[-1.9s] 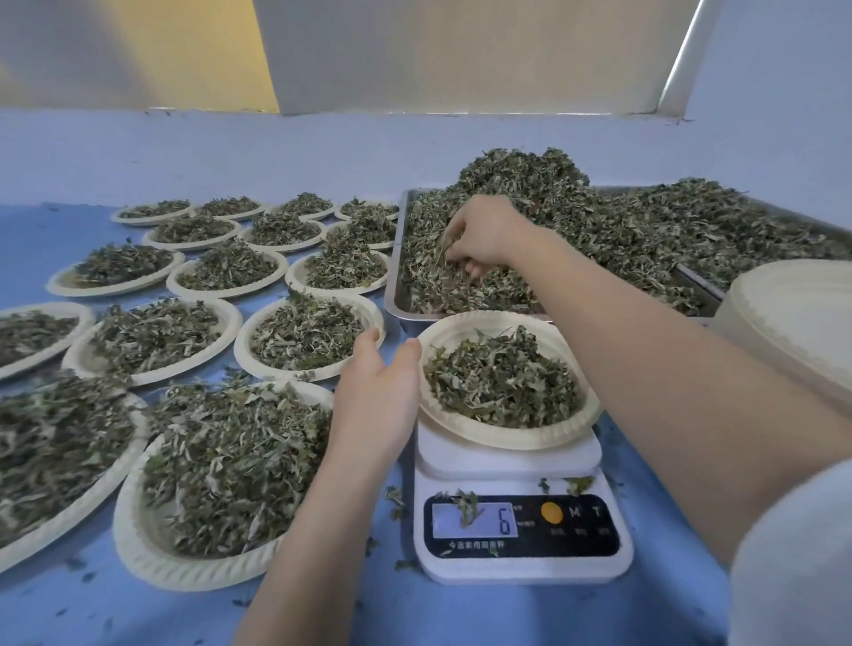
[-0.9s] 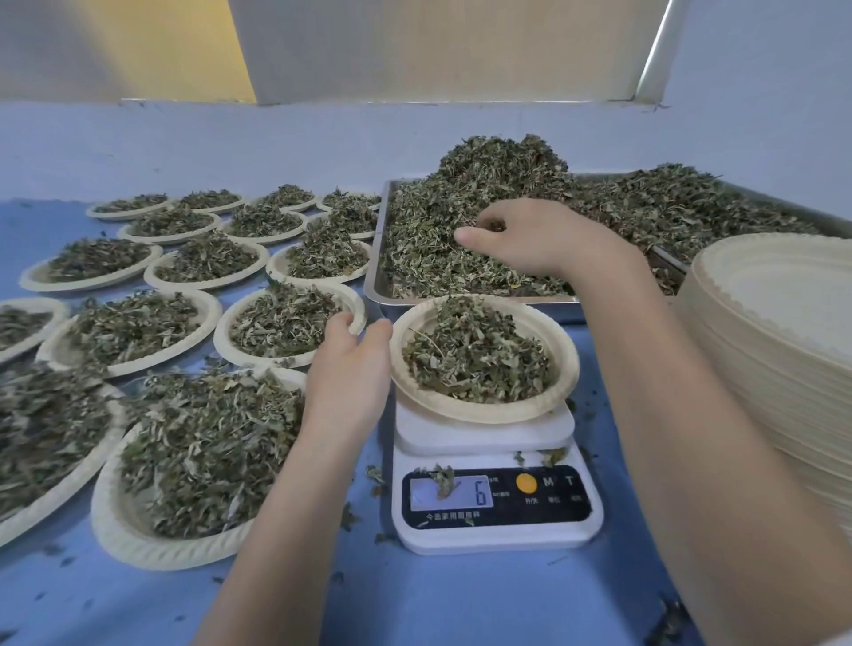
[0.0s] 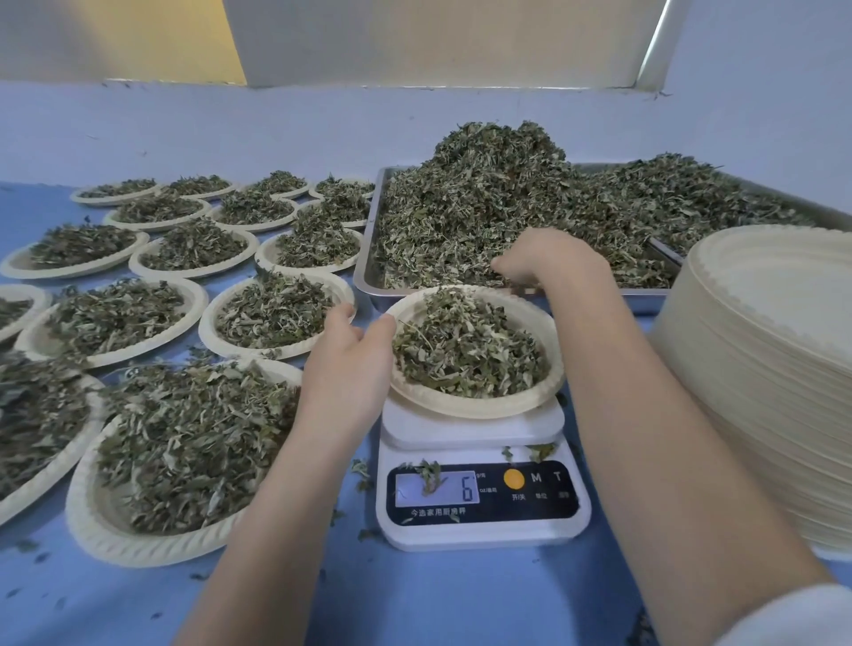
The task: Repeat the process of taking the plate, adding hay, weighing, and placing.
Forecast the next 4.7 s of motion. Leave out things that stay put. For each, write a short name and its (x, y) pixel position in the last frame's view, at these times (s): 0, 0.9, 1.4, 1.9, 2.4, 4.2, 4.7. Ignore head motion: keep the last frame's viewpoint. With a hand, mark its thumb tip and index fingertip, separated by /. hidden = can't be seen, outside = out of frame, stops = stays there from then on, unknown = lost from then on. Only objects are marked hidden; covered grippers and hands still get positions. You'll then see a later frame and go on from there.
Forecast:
beige paper plate: (473, 352) (473, 352) (440, 328) (79, 212) outside (39, 213) (39, 213)
beige paper plate: (788, 293) (788, 293) (788, 293) (788, 293) (788, 293) (788, 293) (814, 329)
left hand: (380, 311)/(353, 291) (375, 307)/(346, 286) (344, 325)/(334, 272) outside outside (380, 146)/(399, 142) (728, 249)/(732, 249)
right hand: (508, 265)/(524, 280) (410, 270)/(423, 253) (492, 221)/(504, 258) (180, 186)/(180, 192) outside (350, 99)/(341, 129) (787, 225)/(745, 228)

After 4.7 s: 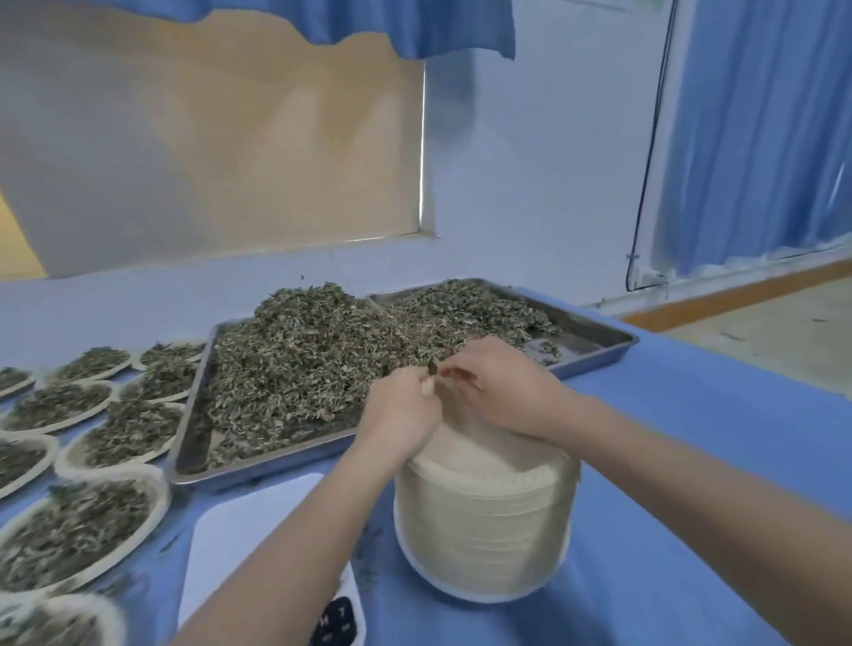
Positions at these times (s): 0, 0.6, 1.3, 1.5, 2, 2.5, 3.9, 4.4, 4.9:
beige paper plate: (487, 433) (468, 395) (253, 502) (258, 539) (269, 533) (257, 537) stops
handful of dried green hay: hidden hidden hidden hidden hidden hidden hidden (283, 417) (281, 435)
left hand: (427, 394)/(437, 388) (395, 362)/(398, 333) (166, 491)/(173, 454) (180, 534)/(190, 503) (176, 530)/(165, 517) (156, 541)/(183, 513) (179, 510)/(144, 481) (231, 406)/(234, 408) (245, 419)/(253, 422)
right hand: (450, 375)/(439, 374) (456, 326)/(453, 318) (307, 470)/(343, 426) (319, 489)/(345, 457) (334, 481)/(347, 470) (355, 474)/(326, 490) (297, 499)/(338, 437) (309, 394)/(343, 376) (290, 399)/(313, 404)

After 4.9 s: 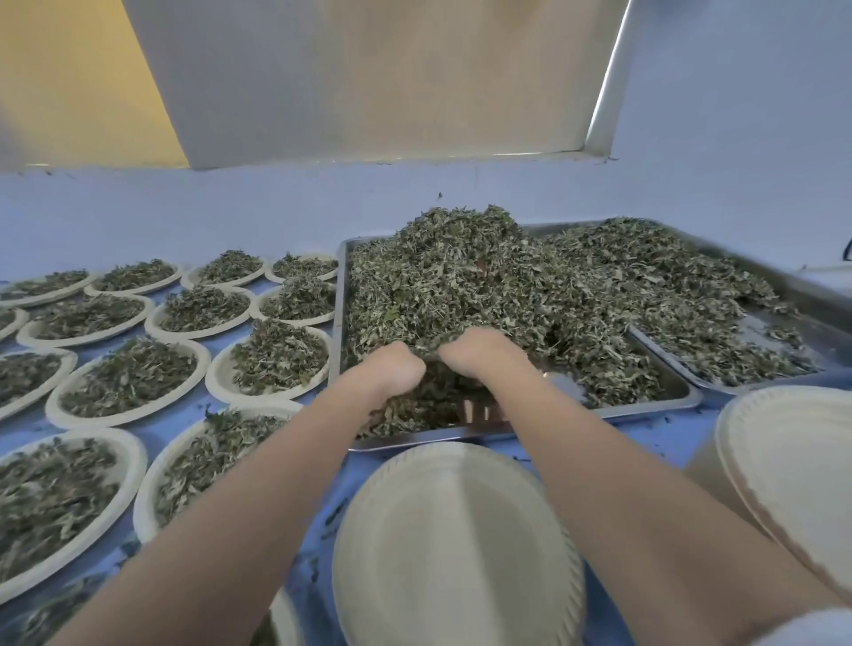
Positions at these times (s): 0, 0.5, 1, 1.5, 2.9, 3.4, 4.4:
beige paper plate: (457, 553) (457, 553) (457, 553) (457, 553) (457, 553) (459, 555) outside
handful of dried green hay: (433, 389) (411, 400) (421, 376) (447, 491) (453, 530) (456, 535) outside
left hand: (404, 370)/(412, 374) (379, 379)/(379, 385) (390, 353)/(398, 349) (398, 480)/(416, 487) (391, 422)/(431, 389) (390, 500)/(364, 446) outside
right hand: (449, 350)/(470, 358) (404, 405)/(443, 370) (387, 361)/(392, 342) (399, 506)/(389, 432) (462, 424)/(471, 418) (521, 470)/(519, 440) outside

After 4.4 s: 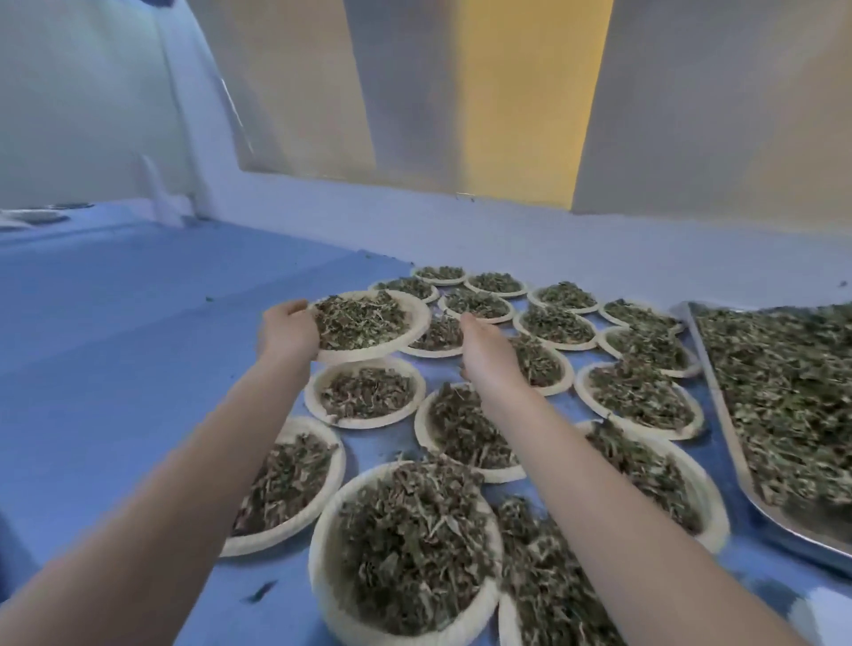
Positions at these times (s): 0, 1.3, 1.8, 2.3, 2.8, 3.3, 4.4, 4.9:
left hand: (301, 318)/(302, 304) (372, 264)/(336, 261) (851, 364)/outside outside outside unknown
right hand: (467, 311)/(484, 332) (487, 258)/(489, 265) outside/(842, 334) unknown

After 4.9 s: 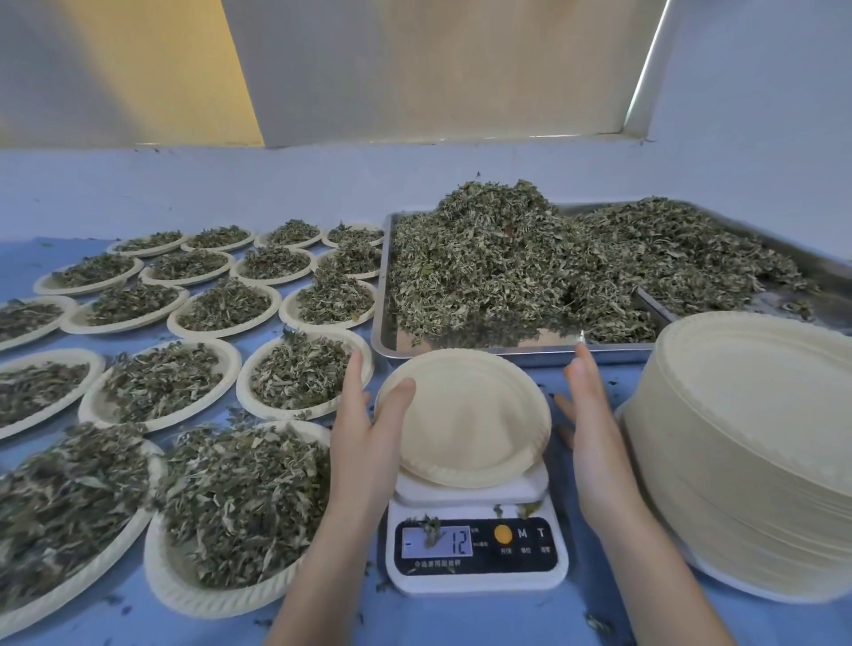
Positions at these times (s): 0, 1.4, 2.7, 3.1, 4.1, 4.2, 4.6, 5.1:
handful of dried green hay: hidden (446, 297) (448, 250) (457, 330) (460, 413) stops
left hand: (404, 374)/(358, 337) (410, 300)/(413, 279) (436, 227)/(454, 249) (443, 322)/(459, 318) (433, 319)/(445, 288) (424, 312)/(435, 283) (393, 325)/(391, 296) (388, 322)/(384, 293)
right hand: (578, 362)/(582, 330) (469, 284)/(488, 259) (443, 256)/(447, 239) (451, 340)/(444, 318) (466, 322)/(461, 295) (455, 334)/(454, 306) (407, 400)/(431, 351) (423, 312)/(428, 300)

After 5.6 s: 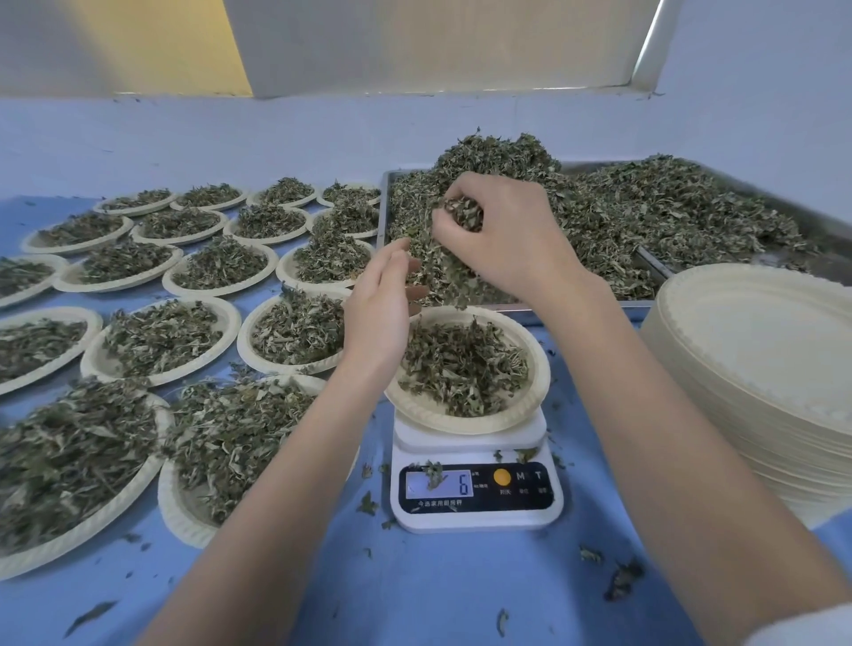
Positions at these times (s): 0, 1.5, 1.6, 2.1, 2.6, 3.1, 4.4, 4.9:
beige paper plate: (466, 369) (466, 369) (466, 369) (466, 369) (466, 369) (466, 369) (340, 310) outside
handful of dried green hay: (461, 365) (461, 365) (461, 365) (461, 365) (461, 365) (461, 365) (335, 305) outside
small clump of dried green hay: (462, 233) (470, 272) (468, 273) (465, 276) (461, 274) (470, 248) hidden hidden
left hand: (399, 249)/(416, 231) (395, 256)/(418, 248) (393, 256)/(419, 250) (395, 261)/(424, 262) (393, 261)/(426, 264) (394, 262)/(423, 265) (244, 309)/(229, 273) outside
right hand: (436, 201)/(437, 201) (432, 189)/(467, 255) (429, 191)/(461, 256) (434, 192)/(457, 261) (428, 215)/(443, 264) (446, 190)/(456, 239) (420, 230)/(402, 246) (95, 265)/(95, 281)

